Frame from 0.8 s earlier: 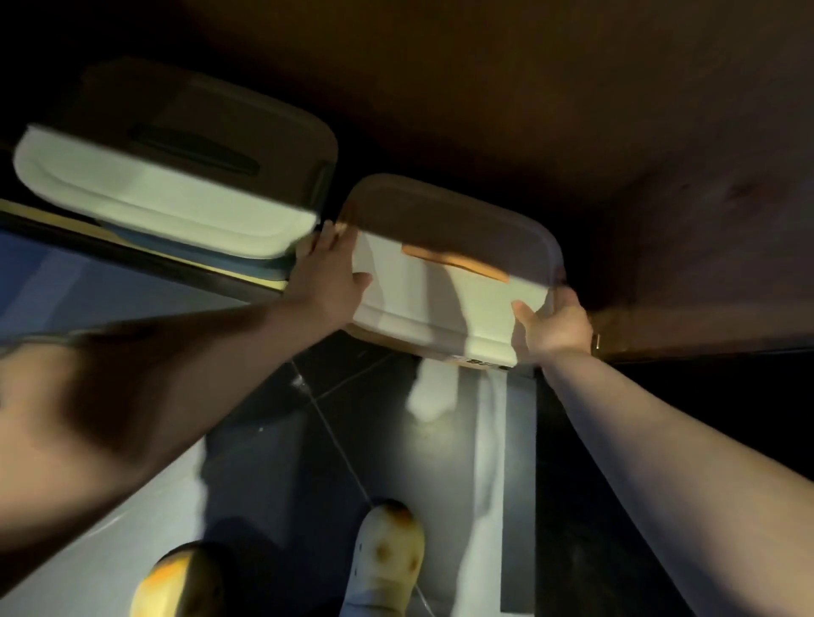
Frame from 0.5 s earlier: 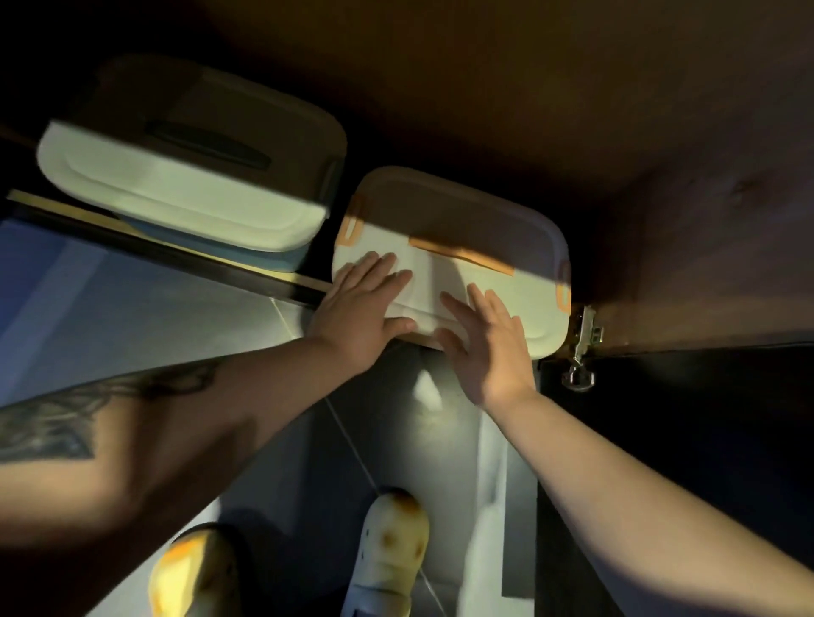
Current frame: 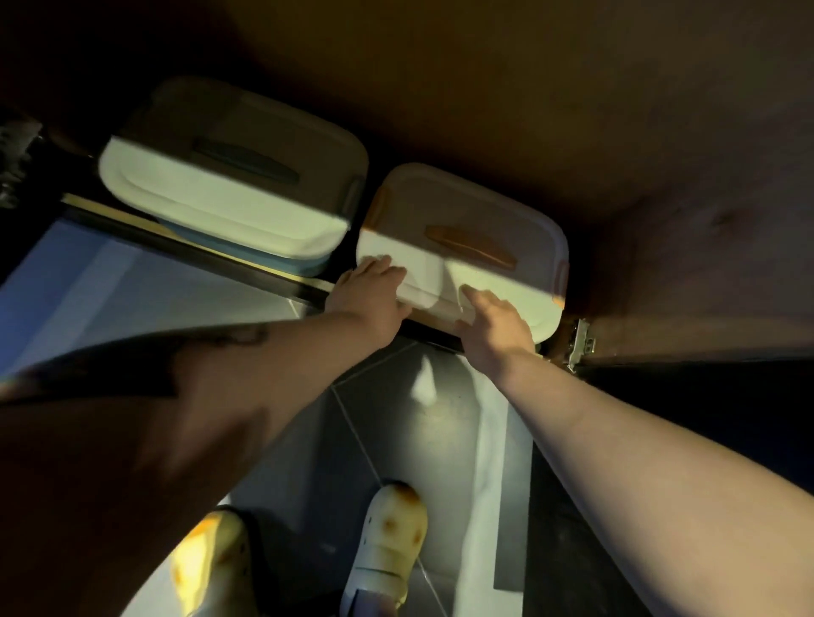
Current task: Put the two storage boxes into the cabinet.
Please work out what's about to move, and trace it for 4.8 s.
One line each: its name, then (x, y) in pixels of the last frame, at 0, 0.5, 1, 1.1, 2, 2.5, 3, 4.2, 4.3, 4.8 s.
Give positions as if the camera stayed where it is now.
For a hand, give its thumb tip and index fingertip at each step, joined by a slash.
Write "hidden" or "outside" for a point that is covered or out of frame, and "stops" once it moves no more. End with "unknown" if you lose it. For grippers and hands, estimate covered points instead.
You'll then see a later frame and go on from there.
plain dark cabinet door: (725, 413) (725, 413) (725, 413) (725, 413) (725, 413) (725, 413) (725, 413) (604, 436) (609, 403) (630, 336)
left hand: (407, 296)/(403, 256) (90, 169)/(113, 53) unknown
right hand: (461, 317)/(461, 284) (365, 227)/(371, 124) unknown

